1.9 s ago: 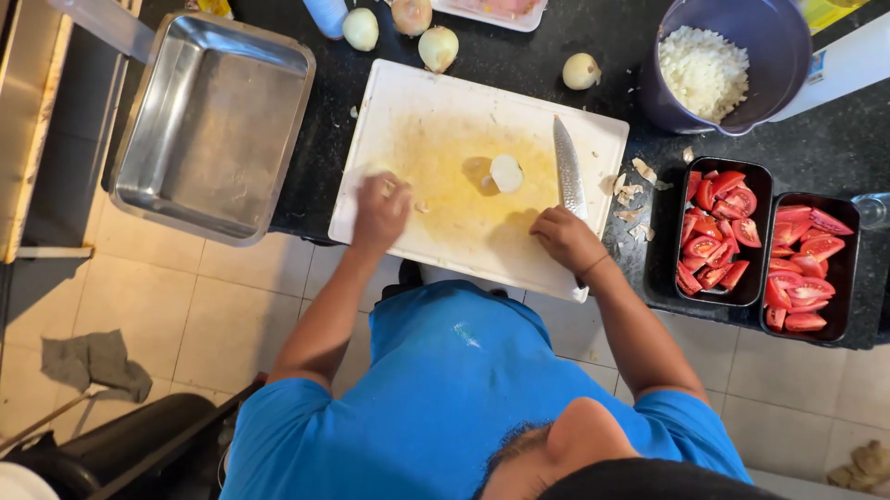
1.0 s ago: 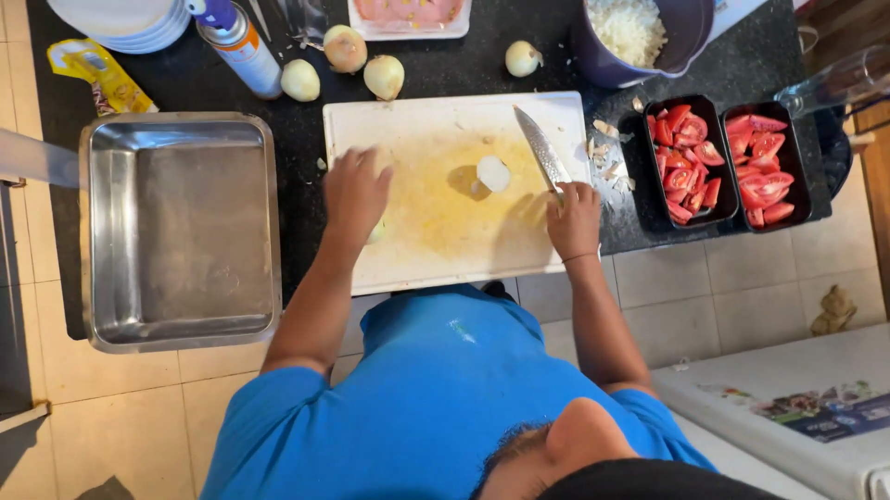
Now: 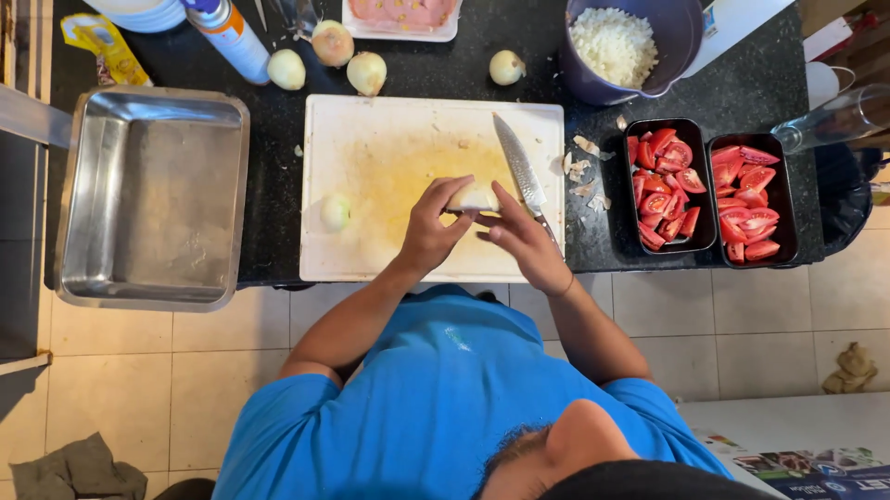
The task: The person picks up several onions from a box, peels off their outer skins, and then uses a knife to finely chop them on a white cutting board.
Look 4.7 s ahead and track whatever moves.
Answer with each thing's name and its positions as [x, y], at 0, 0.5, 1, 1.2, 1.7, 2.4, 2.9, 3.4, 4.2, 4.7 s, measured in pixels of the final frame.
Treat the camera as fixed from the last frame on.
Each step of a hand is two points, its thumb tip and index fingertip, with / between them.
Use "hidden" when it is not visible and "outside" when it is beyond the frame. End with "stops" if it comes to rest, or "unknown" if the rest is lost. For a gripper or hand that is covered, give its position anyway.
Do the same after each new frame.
white onion half: [473, 197] [500, 229] [503, 236] [502, 242] [489, 221] [497, 241] [502, 237] [503, 242] [504, 220] [501, 224]
left hand: [475, 210]/[469, 176] [498, 247]/[501, 213] [505, 252]/[514, 221] [508, 259]/[516, 227] [486, 221]/[499, 192] [491, 229]/[519, 223] [508, 232]/[524, 226] [511, 237]/[524, 233] [513, 217]/[518, 194] [508, 218]/[512, 198]
right hand: [490, 232]/[494, 185] [527, 234]/[530, 235] [531, 234]/[535, 238] [563, 196]/[567, 200] [598, 171]/[614, 188] [526, 229]/[531, 233] [527, 222]/[529, 228] [528, 235]/[529, 228] [494, 240]/[524, 220] [488, 239]/[516, 228]

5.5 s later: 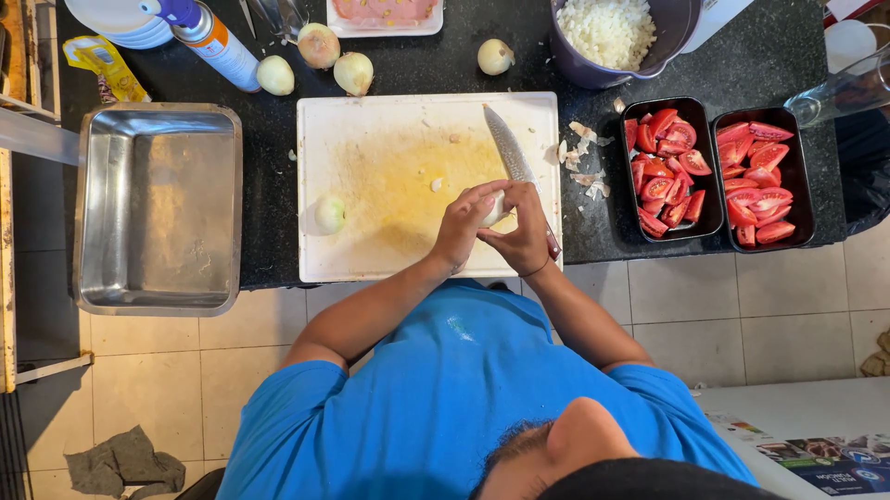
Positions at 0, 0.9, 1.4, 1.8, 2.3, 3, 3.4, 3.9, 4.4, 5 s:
white onion half: [492, 208] [477, 194] [468, 201] [462, 197] [474, 200] [511, 203] [516, 203] [442, 195] [366, 168] [350, 172]
outer onion skin layer: hidden hidden hidden hidden hidden hidden hidden [572, 152] [601, 158] [601, 158]
left hand: [494, 195]/[503, 179] [486, 185]/[477, 168] [471, 185]/[469, 167] [465, 183]/[458, 156] [476, 184]/[468, 142] [501, 191]/[505, 156] [514, 194]/[522, 178] [465, 192]/[446, 180] [385, 185]/[367, 151] [347, 219]/[330, 190]
right hand: [469, 229]/[502, 210] [467, 218]/[489, 202] [455, 218]/[480, 201] [450, 215]/[474, 204] [460, 226]/[479, 213] [499, 226]/[523, 219] [510, 224]/[530, 214] [569, 166]/[580, 134] [413, 181]/[408, 142] [483, 229]/[478, 221]

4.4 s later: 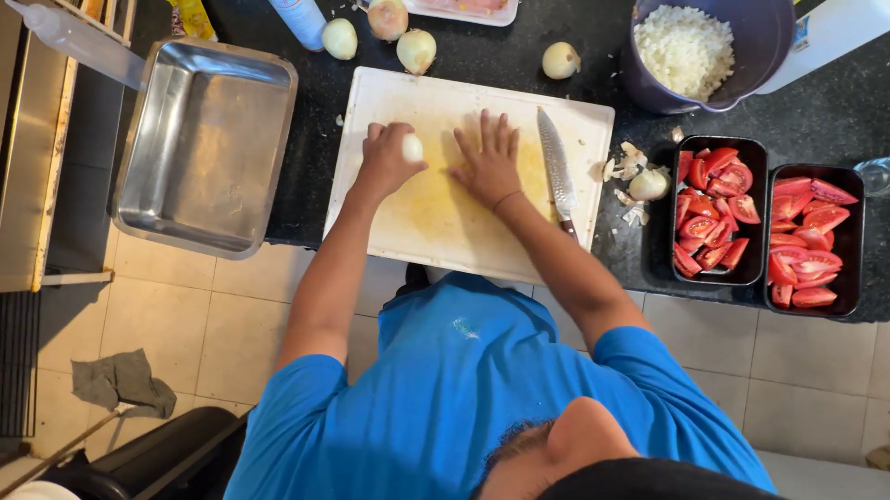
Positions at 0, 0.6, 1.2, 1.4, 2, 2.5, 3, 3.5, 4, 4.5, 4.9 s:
white onion half: [409, 147] [392, 148] [397, 158] [438, 184] [465, 203] [471, 222] [470, 234] [470, 234] [469, 230] stops
chef's knife with reddish-brown handle: [559, 185] [559, 185] [559, 185] [559, 185] [559, 184] [515, 242] [488, 280] [479, 287] [468, 275] [452, 266] [437, 279]
left hand: [424, 167]/[413, 131] [380, 193]/[369, 161] [397, 174]/[402, 146] [440, 194]/[433, 168] [461, 217]/[470, 199] [450, 233]/[479, 226] [452, 228]/[488, 229] [454, 231]/[481, 230] [463, 234]/[464, 225] [461, 235]/[471, 222] [462, 232]/[472, 220]
right hand: [451, 169]/[455, 129] [511, 231]/[507, 223] [496, 277]/[492, 264] [512, 289]/[505, 283] [557, 224]/[563, 203] [517, 261]/[519, 272] [485, 292]/[484, 309] [478, 297]/[475, 310] [466, 278]/[463, 292] [449, 267]/[441, 271] [432, 285]/[423, 293]

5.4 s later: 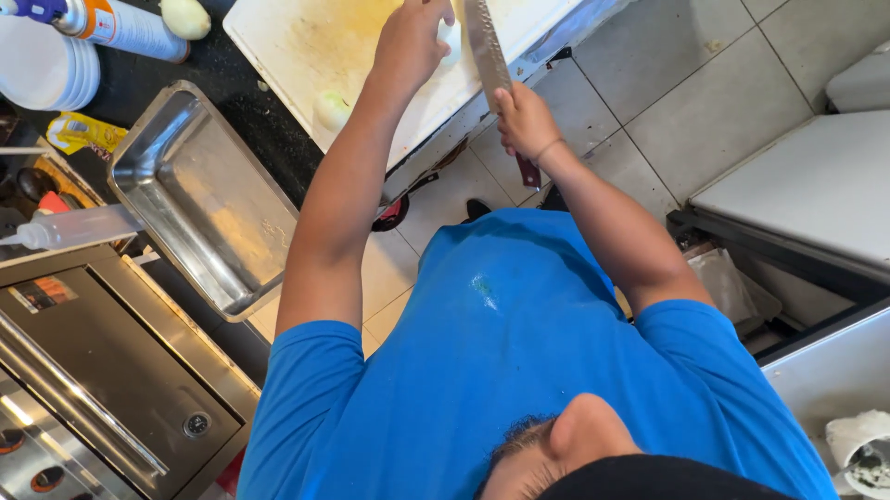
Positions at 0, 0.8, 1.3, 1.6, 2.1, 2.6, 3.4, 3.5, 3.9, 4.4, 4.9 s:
white onion half: [445, 42] [442, 36] [440, 32] [440, 35] [440, 43] [437, 43] [442, 33] [441, 31] [438, 31] [412, 25] [424, 43]
chef's knife with reddish-brown handle: [496, 81] [482, 49] [458, 61] [453, 87] [491, 117] [473, 87] [448, 75] [443, 67] [444, 123] [517, 60] outside
left hand: [441, 45]/[444, 24] [445, 46]/[444, 13] [443, 46]/[439, 16] [442, 41]/[439, 20] [436, 47]/[433, 33] [429, 37]/[438, 29] [443, 37]/[432, 38] [442, 37]/[430, 31] [435, 37]/[441, 15] [425, 49]/outside [435, 66]/[422, 24]
right hand: [497, 89]/[491, 104] [480, 54]/[484, 76] [458, 61]/[456, 82] [453, 88]/[453, 107] [497, 126]/[498, 150] [477, 92]/[478, 108] [447, 74]/[446, 89] [443, 65]/[443, 84] [454, 137]/[461, 158] [548, 86]/[563, 86] outside

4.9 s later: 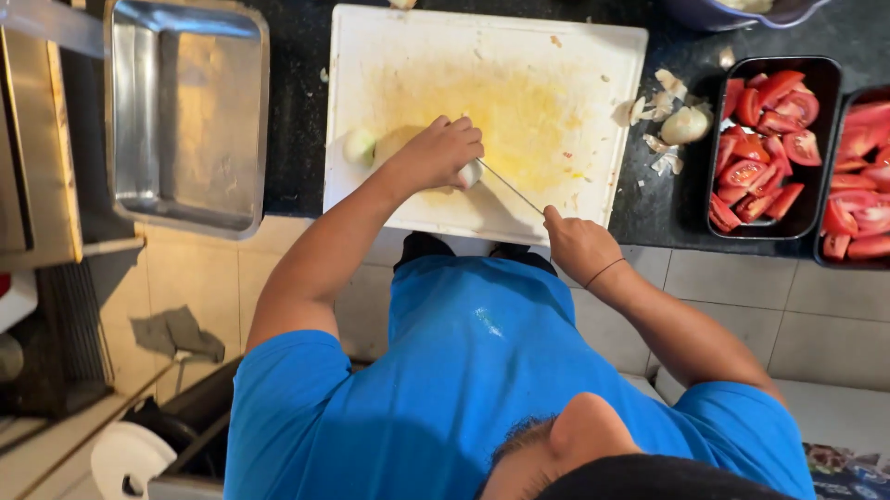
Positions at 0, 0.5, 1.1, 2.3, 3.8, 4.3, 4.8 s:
white onion half: [466, 171] [470, 165] [468, 165] [467, 168] [471, 170] [484, 165] [485, 167]
chef's knife with reddish-brown handle: [528, 203] [540, 214] [545, 230] [533, 231] [541, 234] [506, 162] [502, 166]
left hand: [460, 190]/[475, 160] [481, 188]/[480, 154] [474, 177]/[480, 154] [465, 184]/[476, 158] [478, 197]/[477, 154] [488, 183]/[485, 166] [484, 183]/[486, 166]
right hand: [556, 231]/[555, 231] [573, 247]/[569, 249] [571, 262]/[568, 261] [567, 264]/[563, 264] [549, 257]/[557, 261] [509, 188]/[517, 180] [505, 193]/[512, 182]

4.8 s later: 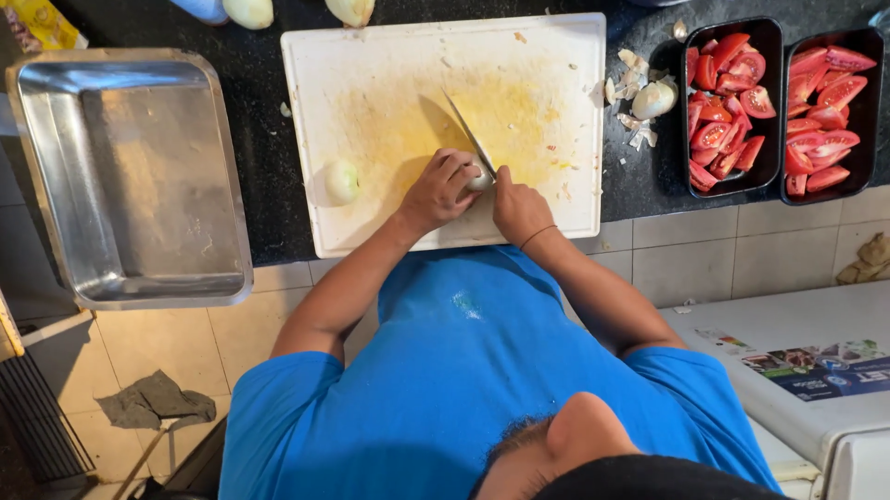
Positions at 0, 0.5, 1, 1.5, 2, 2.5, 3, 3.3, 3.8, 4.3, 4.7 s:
chef's knife with reddish-brown handle: [491, 169] [495, 190] [488, 166] [486, 172] [481, 175] [489, 189] [489, 192] [476, 181] [524, 154] [551, 171] [575, 208]
left hand: [478, 191]/[479, 175] [479, 188]/[473, 175] [479, 185]/[475, 174] [478, 186]/[476, 175] [476, 187]/[473, 176] [475, 188]/[470, 177] [477, 185]/[467, 178] [474, 186]/[467, 177] [484, 172]/[480, 165] [546, 203]/[561, 149] [487, 138]/[484, 124]
right hand: [499, 195]/[503, 183] [506, 217]/[511, 210] [496, 189]/[502, 178] [497, 197]/[502, 179] [488, 197]/[494, 185] [497, 215]/[504, 198] [498, 215]/[504, 213] [486, 206]/[491, 189] [530, 183]/[537, 168] [555, 198]/[570, 184] [602, 237]/[590, 225]

